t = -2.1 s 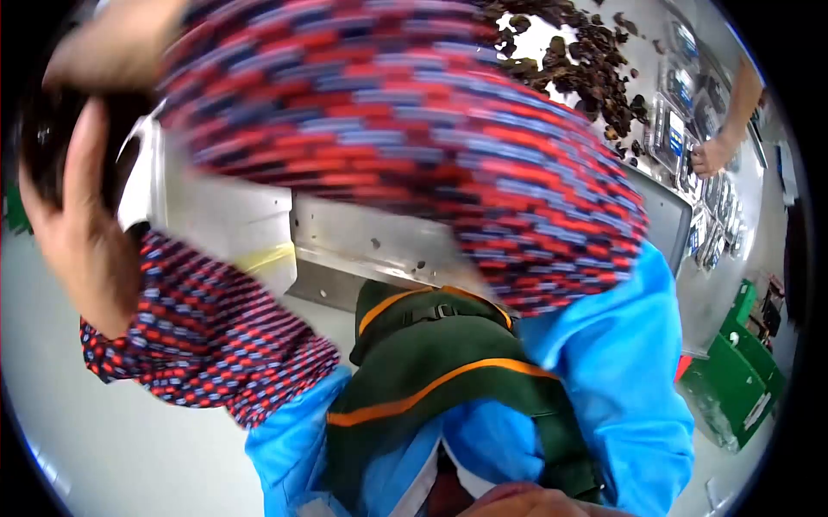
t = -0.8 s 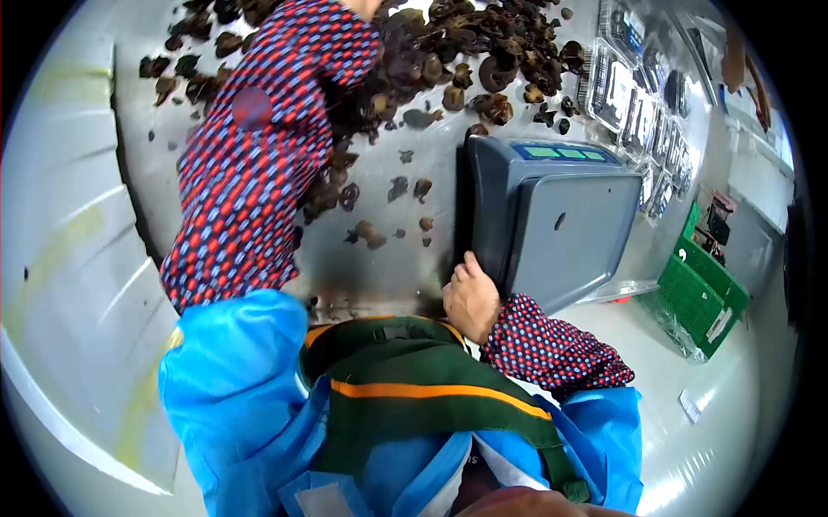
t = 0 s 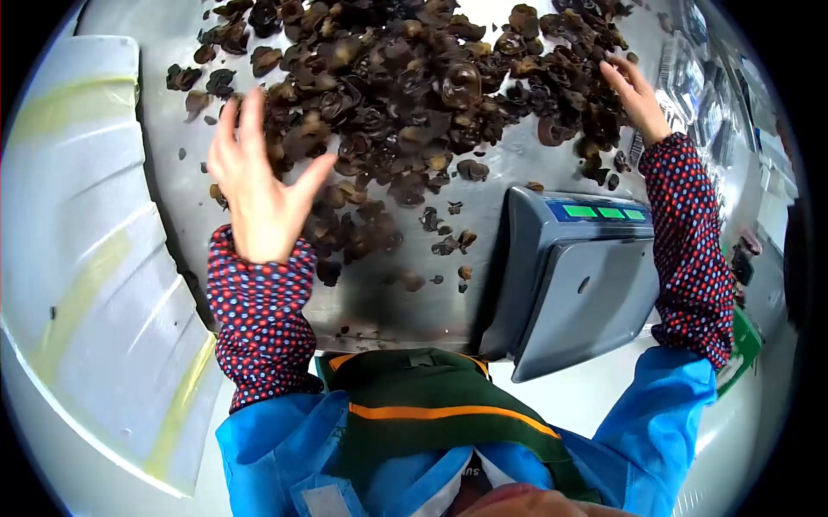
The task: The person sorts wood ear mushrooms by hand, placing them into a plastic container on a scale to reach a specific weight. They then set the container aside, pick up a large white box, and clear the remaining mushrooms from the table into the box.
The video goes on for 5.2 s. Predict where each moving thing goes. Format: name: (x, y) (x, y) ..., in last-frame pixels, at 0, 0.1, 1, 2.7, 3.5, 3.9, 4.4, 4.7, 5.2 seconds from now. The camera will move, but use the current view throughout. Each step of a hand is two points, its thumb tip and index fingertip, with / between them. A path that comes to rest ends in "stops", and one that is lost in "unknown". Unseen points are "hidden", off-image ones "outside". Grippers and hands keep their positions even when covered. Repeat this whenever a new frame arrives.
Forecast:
handful of wood ear mushrooms: hidden hidden hidden hidden (281, 57) (291, 69) (186, 461) outside (158, 500)
left hand: (323, 158)/(259, 90) (334, 160)/(268, 92) (354, 10)/outside unknown
right hand: (602, 65)/(605, 59) (557, 67)/(578, 62) outside unknown

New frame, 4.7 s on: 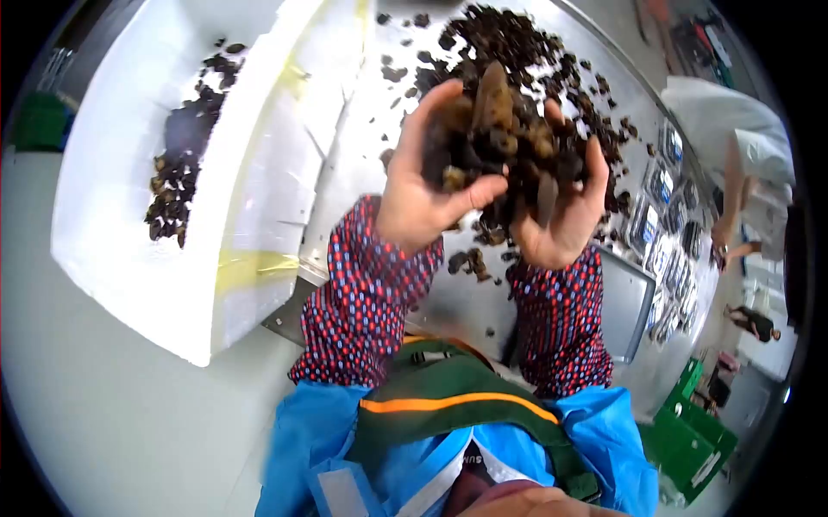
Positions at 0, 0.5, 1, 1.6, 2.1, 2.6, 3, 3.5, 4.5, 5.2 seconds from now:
handful of wood ear mushrooms: (502, 142) (418, 176) hidden hidden hidden hidden hidden hidden hidden hidden
handful of wood ear mushrooms: hidden hidden hidden hidden (488, 172) (498, 167) (475, 197) (442, 217) (484, 242) hidden
left hand: (505, 188)/(453, 86) (413, 218)/(345, 137) (112, 180)/(68, 164) (340, 283)/(330, 248) (450, 200)/(436, 152) (506, 190)/(495, 128) (442, 214)/(429, 145) (356, 213)/(395, 167) (366, 250)/(364, 230) (128, 257)/(74, 237)
right hand: (596, 140)/(548, 103) (529, 166)/(483, 126) (140, 52)/outside (465, 304)/(481, 288) (533, 149)/(539, 153) (533, 152)/(515, 145) (539, 176)/(489, 157) (521, 191)/(481, 172) (506, 211)/(491, 217) (240, 77)/(261, 48)

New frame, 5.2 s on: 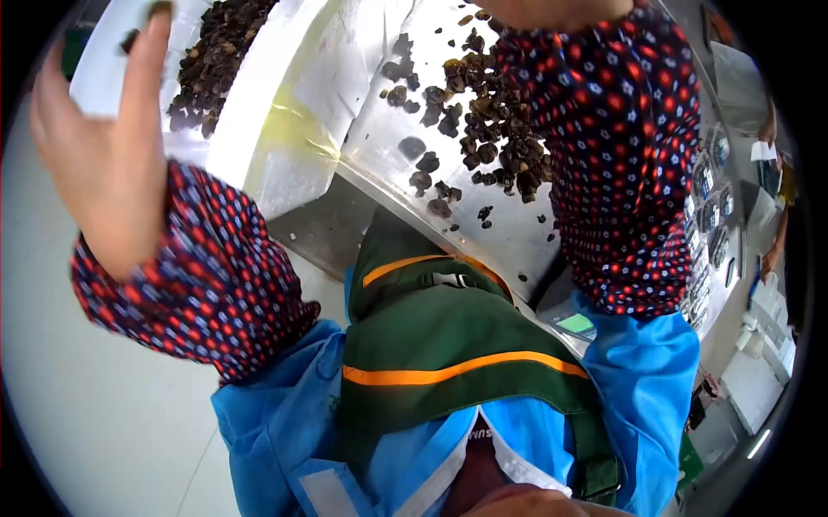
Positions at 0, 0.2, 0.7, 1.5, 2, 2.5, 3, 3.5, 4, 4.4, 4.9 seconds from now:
handful of wood ear mushrooms: hidden hidden hidden (551, 62) (568, 55) hidden hidden hidden hidden hidden hidden
left hand: (157, 60)/(89, 49) (282, 127)/(231, 80) (411, 184)/(421, 141) (517, 70)/(511, 25) (559, 77)/(558, 28) unknown

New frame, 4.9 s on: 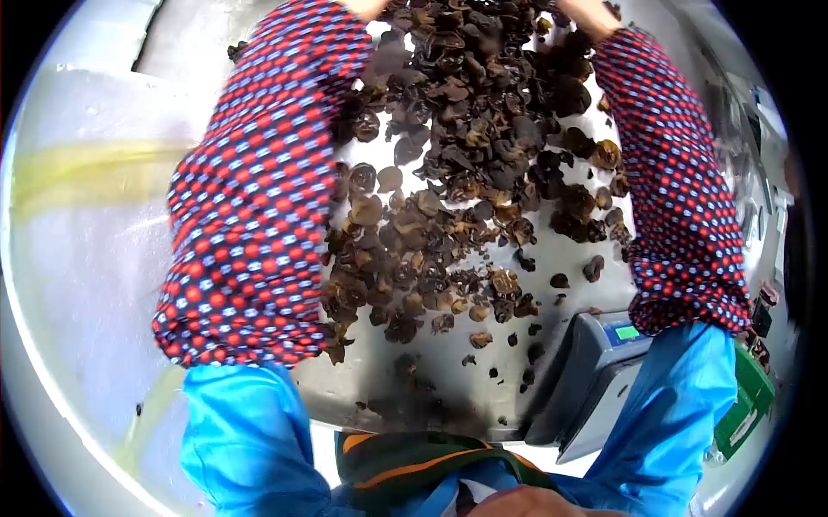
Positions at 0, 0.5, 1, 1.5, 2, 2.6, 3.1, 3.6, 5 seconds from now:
handful of wood ear mushrooms: hidden (463, 222) (480, 235) (464, 242) (438, 455) hidden hidden hidden hidden
left hand: outside (391, 241)/(358, 178) (453, 291)/(443, 187) (418, 277)/(392, 194) (446, 484)/(413, 428) unknown
right hand: outside (578, 199)/(587, 146) (535, 201)/(514, 185) (511, 193)/(534, 163) (505, 449)/(472, 387) unknown

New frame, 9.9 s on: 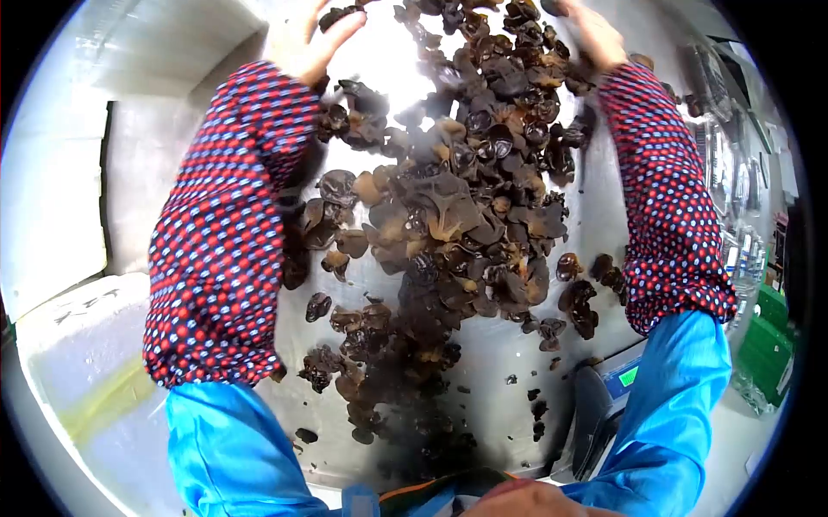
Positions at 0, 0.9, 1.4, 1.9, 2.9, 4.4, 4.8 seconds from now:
handful of wood ear mushrooms: hidden (443, 388) outside hidden hidden hidden hidden
handful of wood ear mushrooms: hidden hidden hidden hidden (427, 379) (403, 381) outside
left hand: (364, 37)/(349, 0) (428, 418)/(386, 365) outside unknown
right hand: (571, 18)/(571, 9) (436, 364)/(459, 317) outside unknown

